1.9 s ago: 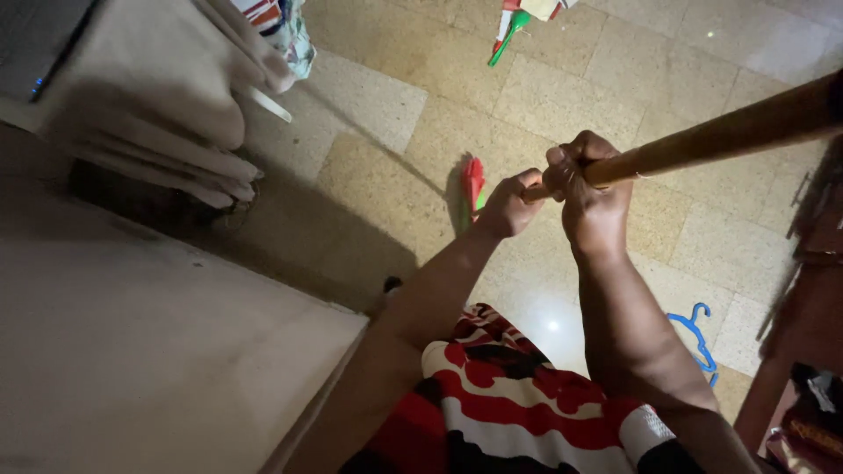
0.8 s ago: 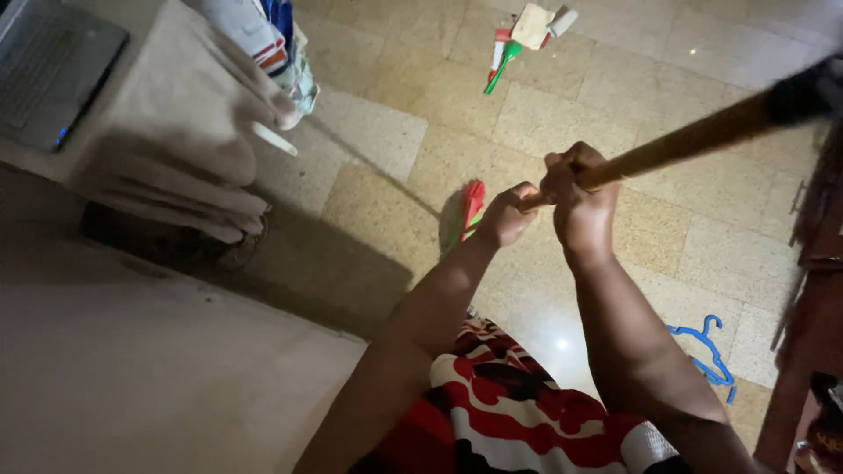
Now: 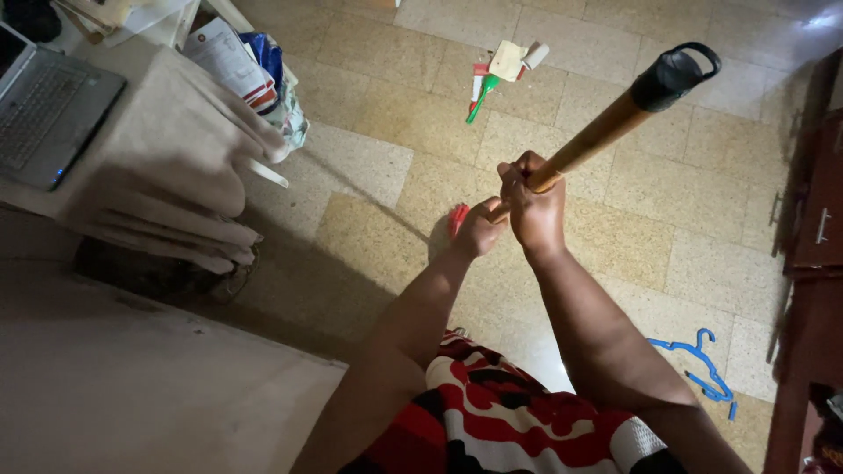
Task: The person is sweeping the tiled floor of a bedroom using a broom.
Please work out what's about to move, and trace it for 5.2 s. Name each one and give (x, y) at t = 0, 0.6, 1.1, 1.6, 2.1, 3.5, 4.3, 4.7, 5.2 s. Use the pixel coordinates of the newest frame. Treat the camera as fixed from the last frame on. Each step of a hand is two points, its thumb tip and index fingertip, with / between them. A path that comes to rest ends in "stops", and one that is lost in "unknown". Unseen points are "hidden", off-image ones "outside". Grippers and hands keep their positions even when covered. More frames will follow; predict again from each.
broom with wooden handle and red head: (545, 176) (504, 148) (447, 120) (504, 115) (470, 99) (457, 96) (431, 78) (475, 65) (514, 22)
left hand: (508, 220)/(513, 211) (478, 196)/(483, 178) (405, 157)/(403, 154) (470, 158)/(470, 160) (415, 140)/(409, 137) (408, 138)/(404, 132) (391, 123)/(389, 122) (425, 110)/(426, 109) (477, 78)/(474, 79)
right hand: (505, 168)/(515, 187) (444, 129)/(458, 152) (387, 93)/(399, 110) (447, 79)/(452, 93) (410, 65)/(419, 79) (398, 58)/(408, 70) (370, 46)/(379, 56) (420, 28)/(429, 43) outside

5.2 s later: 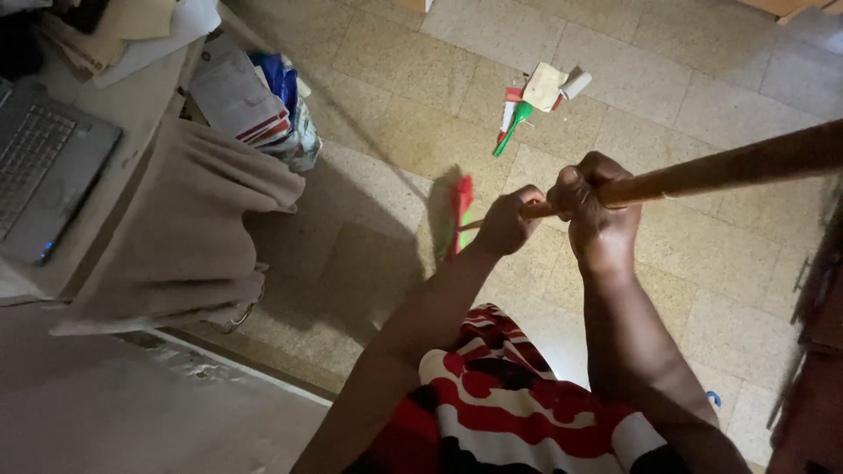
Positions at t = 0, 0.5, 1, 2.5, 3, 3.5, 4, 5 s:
broom with wooden handle and red head: (616, 194) (580, 177) (663, 166) (622, 124) (570, 94) (577, 102) (582, 74) (566, 53)
left hand: (547, 208)/(543, 207) (495, 186)/(490, 187) (588, 195)/(585, 190) (563, 171)/(561, 167) (486, 129)/(493, 121) (510, 136)/(508, 133) (497, 119)/(493, 112) (506, 101)/(502, 98)
right hand: (571, 167)/(583, 193) (541, 149)/(548, 169) (625, 132)/(632, 154) (586, 96)/(592, 115) (515, 45)/(525, 71) (523, 59)/(529, 72) (527, 28)/(539, 48) outside/(514, 21)

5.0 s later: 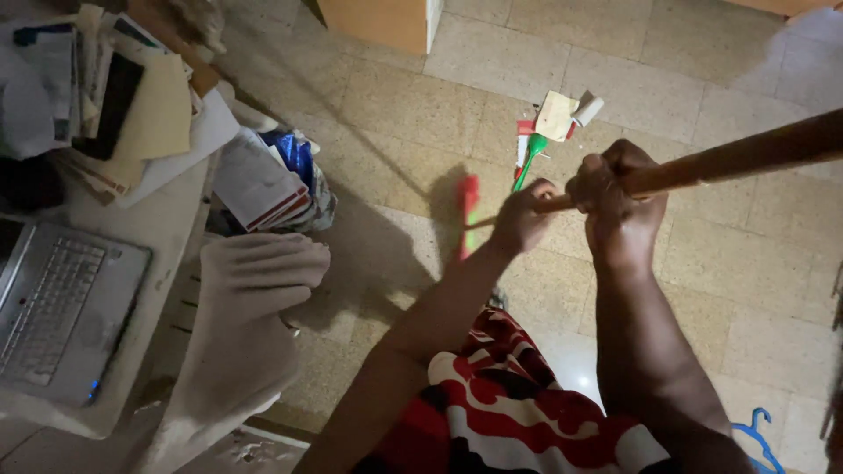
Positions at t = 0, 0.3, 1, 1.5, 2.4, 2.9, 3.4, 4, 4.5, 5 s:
broom with wooden handle and red head: (640, 183) (600, 159) (743, 112) (686, 100) (794, 75) (801, 83) (819, 48) (705, 41) (720, 3) (644, 11)
left hand: (560, 203)/(555, 200) (492, 174)/(493, 173) (643, 151)/(639, 145) (581, 126)/(576, 124) (652, 121)/(651, 113) (660, 119)/(661, 110) (695, 102)/(689, 96) (588, 82)/(586, 85) (634, 61)/(627, 58) (536, 52)/(535, 50)
right hand: (591, 159)/(600, 184) (552, 137)/(561, 155) (719, 75)/(723, 96) (663, 66)/(672, 81) (775, 31)/(785, 56) (784, 35)/(800, 52) outside/(810, 25) outside/(690, 11) outside outside

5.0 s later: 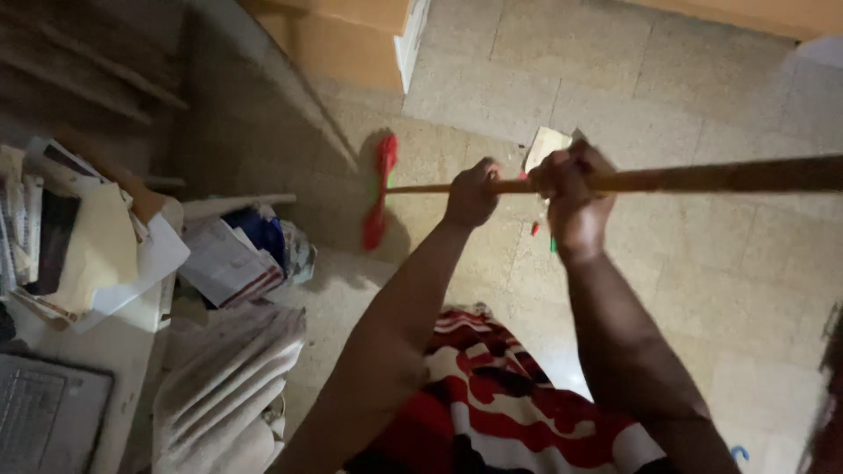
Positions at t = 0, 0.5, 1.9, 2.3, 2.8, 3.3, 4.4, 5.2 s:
broom with wooden handle and red head: (606, 182) (662, 184) (629, 152) (728, 124) (815, 142) (766, 120) (769, 115) (586, 73)
left hand: (499, 177)/(498, 173) (594, 198)/(591, 197) (511, 151)/(508, 143) (592, 133)/(587, 132) (661, 146)/(656, 138) (617, 129)/(616, 125) (622, 135)/(619, 131) (484, 98)/(478, 95)
right hand: (561, 151)/(564, 172) (616, 161)/(623, 184) (577, 110)/(584, 130) (689, 74)/(703, 104) (809, 90)/(808, 114) (740, 68)/(749, 92) (734, 72)/(747, 101) (541, 19)/(552, 44)

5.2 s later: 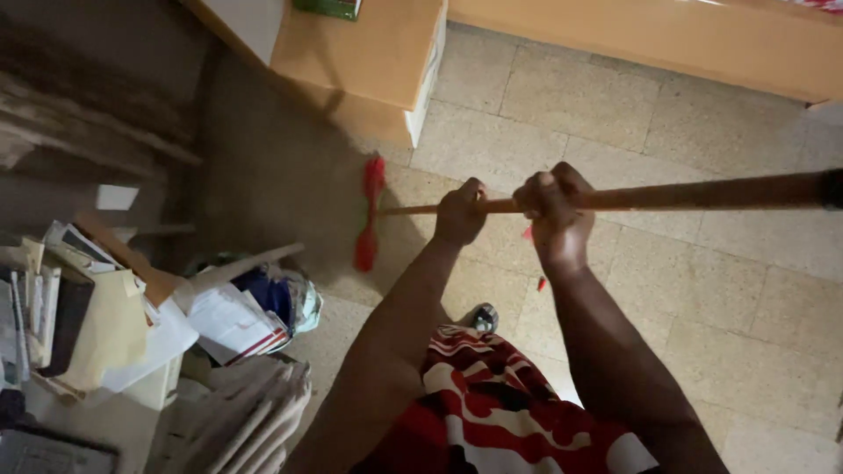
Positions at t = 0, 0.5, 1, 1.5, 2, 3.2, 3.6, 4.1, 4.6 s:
broom with wooden handle and red head: (593, 200) (686, 209) (541, 181) (663, 214) (645, 224) (637, 165) (792, 175) (693, 150) (831, 163)
left hand: (492, 196)/(486, 192) (577, 204)/(576, 194) (453, 175)/(448, 175) (562, 193)/(557, 190) (528, 191)/(526, 184) (522, 173)/(517, 172) (666, 181)/(665, 171) (572, 140)/(567, 136) (689, 166)/(688, 159)
right hand: (549, 171)/(558, 194) (640, 162)/(647, 195) (487, 146)/(492, 171) (633, 180)/(620, 191) (601, 175)/(606, 204) (594, 130)/(597, 155) (765, 112)/(766, 151) (699, 100)/(688, 115) (809, 103)/(820, 132)

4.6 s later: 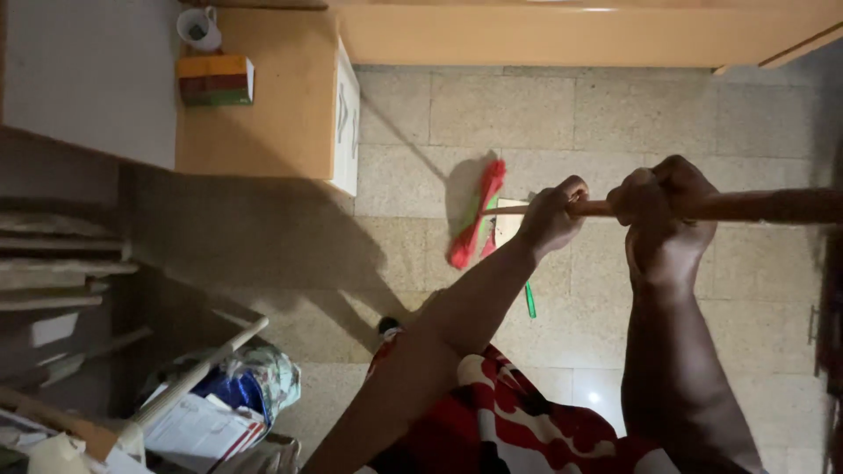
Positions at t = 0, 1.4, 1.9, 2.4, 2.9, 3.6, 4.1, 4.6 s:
broom with wooden handle and red head: (692, 208) (457, 56) (402, 49) (456, 48) (564, 44) (568, 38) (519, 37) (617, 24)
left hand: (585, 205)/(582, 199) (403, 109)/(394, 104) (381, 104)/(379, 99) (416, 101)/(420, 99) (501, 96)/(498, 92) (505, 84)/(501, 80) (442, 69)/(444, 70) (552, 70)/(545, 65)
right hand: (643, 178)/(658, 208) (373, 24)/(385, 41) (320, 9)/(327, 30) (384, 13)/(387, 35) outside/(509, 13) outside/(520, 6) outside outside

